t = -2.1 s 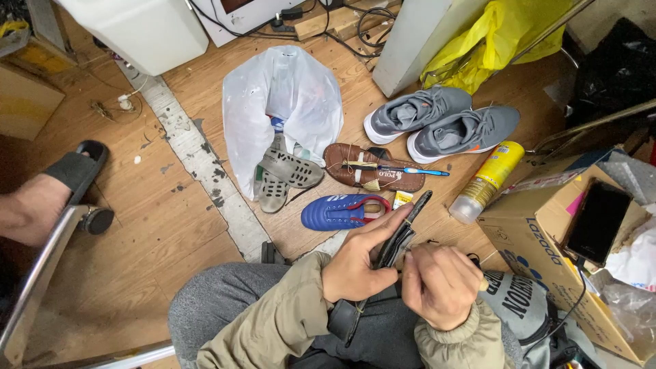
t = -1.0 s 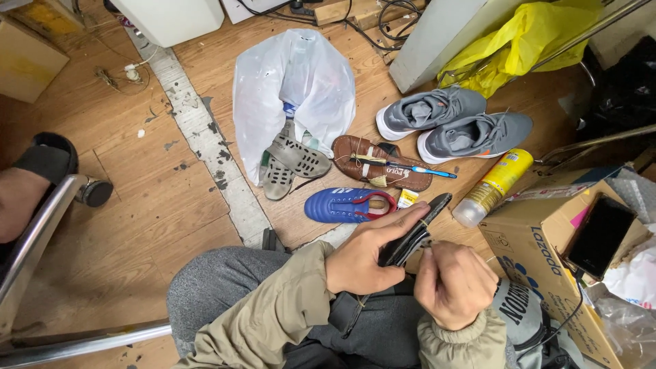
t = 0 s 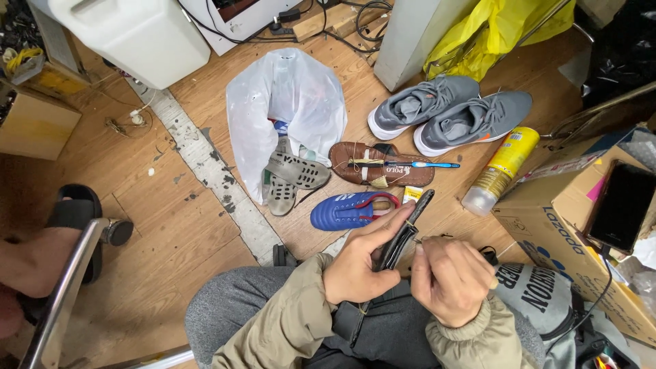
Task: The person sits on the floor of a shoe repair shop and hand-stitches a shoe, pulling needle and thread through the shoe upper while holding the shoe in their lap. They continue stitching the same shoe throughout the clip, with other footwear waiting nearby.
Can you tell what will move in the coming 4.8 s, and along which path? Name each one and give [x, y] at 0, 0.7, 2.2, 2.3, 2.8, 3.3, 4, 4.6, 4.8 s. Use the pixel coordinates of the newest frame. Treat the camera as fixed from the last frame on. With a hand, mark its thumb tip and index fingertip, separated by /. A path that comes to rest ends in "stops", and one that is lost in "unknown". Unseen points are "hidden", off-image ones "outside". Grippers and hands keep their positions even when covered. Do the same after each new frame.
black sandal: [390, 256] [394, 257] [393, 254] [394, 256] [395, 255] [395, 256] [395, 257] [394, 251] [393, 240]
wooden-handled stitching awl: [456, 262] [461, 263] [449, 263] [452, 261] [454, 261] [456, 259] [453, 259] [454, 261] [468, 247]
left hand: [390, 272]/[414, 210] [391, 273]/[417, 212] [394, 270]/[412, 207] [397, 270]/[413, 209] [396, 270]/[413, 208] [393, 274]/[414, 209] [397, 272]/[414, 211] [394, 266]/[414, 202] [392, 254]/[416, 192]
right hand: [422, 246]/[423, 250] [426, 246]/[429, 251] [417, 243]/[420, 247] [422, 239]/[424, 245] [423, 238]/[427, 241] [429, 244]/[432, 245] [422, 243]/[424, 244] [413, 243]/[416, 246] [421, 231]/[421, 230]

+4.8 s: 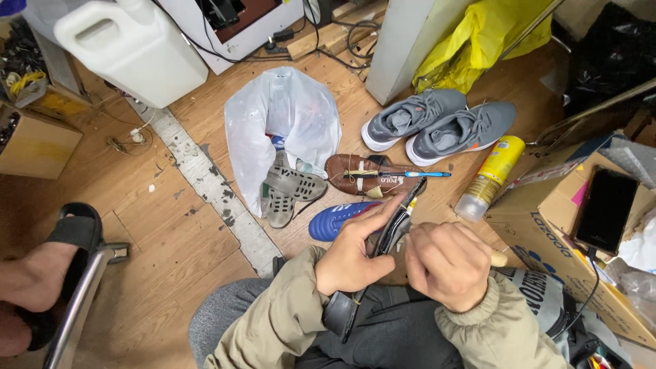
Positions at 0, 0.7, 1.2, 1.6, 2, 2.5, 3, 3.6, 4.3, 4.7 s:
black sandal: [385, 244] [370, 229] [369, 231] [369, 232] [369, 232] [370, 233] [371, 233] stops
wooden-handled stitching awl: [457, 247] [441, 227] [441, 228] [440, 229] [439, 230] [438, 231] [440, 232] [444, 232] [444, 235] [435, 241]
left hand: [385, 258]/[406, 197] [375, 243]/[393, 179] [372, 246]/[392, 182] [373, 247]/[390, 183] [372, 246]/[391, 182] [374, 248]/[392, 183] stops
right hand: [412, 234]/[412, 233] [401, 217]/[400, 218] [399, 224]/[398, 223] [402, 223]/[401, 222] [398, 222]/[399, 222] [399, 223]/[399, 223] [401, 221]/[401, 222] [407, 219]/[406, 218] [408, 223]/[407, 222] [389, 244]/[389, 239]

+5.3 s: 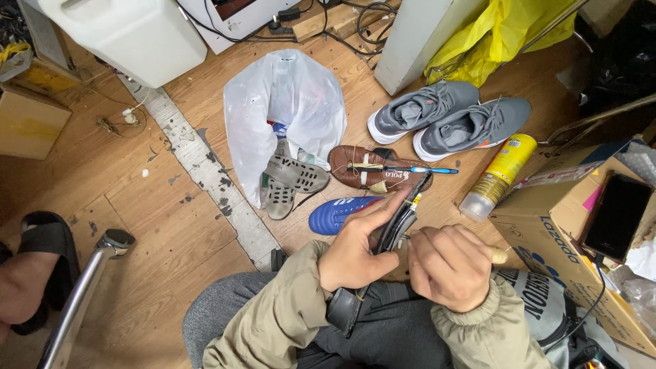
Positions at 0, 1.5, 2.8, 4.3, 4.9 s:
wooden-handled stitching awl: [457, 247] [458, 246] [469, 239] [471, 244] [464, 247]
left hand: [391, 254]/[412, 190] [393, 257]/[415, 193] [393, 259]/[414, 195] [402, 256]/[411, 200] [405, 258]/[414, 200]
right hand: [412, 241]/[411, 235] [414, 241]/[414, 238] [434, 220]/[432, 220] [422, 233]/[434, 235] [423, 235]/[433, 237]

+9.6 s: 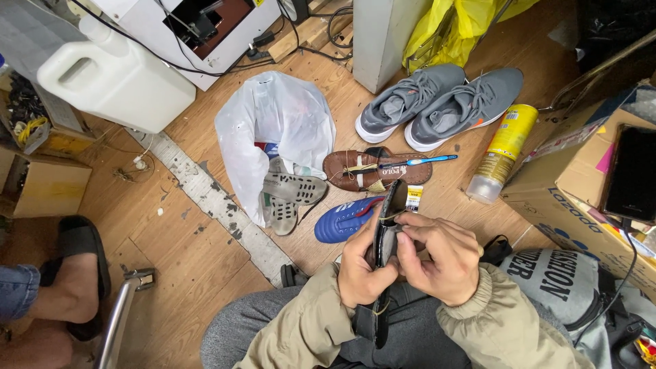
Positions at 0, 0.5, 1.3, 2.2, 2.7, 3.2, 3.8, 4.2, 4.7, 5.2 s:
right hand: [401, 235]/[408, 234] [397, 238]/[404, 235] [396, 242]/[406, 240] [400, 237]/[406, 237] [402, 236]/[407, 233] [402, 236]/[407, 233] [402, 241]/[407, 239] [402, 249]/[404, 245] [402, 247]/[405, 245] [405, 235]/[411, 235]

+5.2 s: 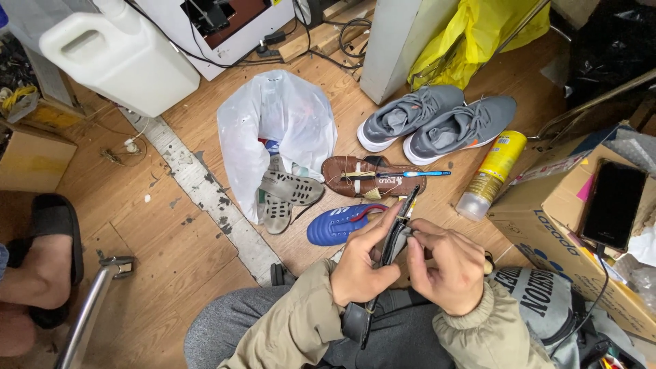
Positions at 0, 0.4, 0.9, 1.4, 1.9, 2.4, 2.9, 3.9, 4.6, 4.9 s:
wooden-handled stitching awl: [451, 251] [455, 249] [460, 251] [457, 252] [455, 260] [448, 261] [459, 240] [452, 258] [444, 258] [445, 257]
right hand: [413, 240]/[420, 240] [427, 236]/[434, 238] [417, 242]/[423, 244] [410, 247]/[419, 253] [408, 262]/[417, 266] [403, 265]/[406, 268] [431, 226]/[432, 227] [419, 244]/[418, 243] [409, 247]/[417, 247] [407, 247]/[415, 247]

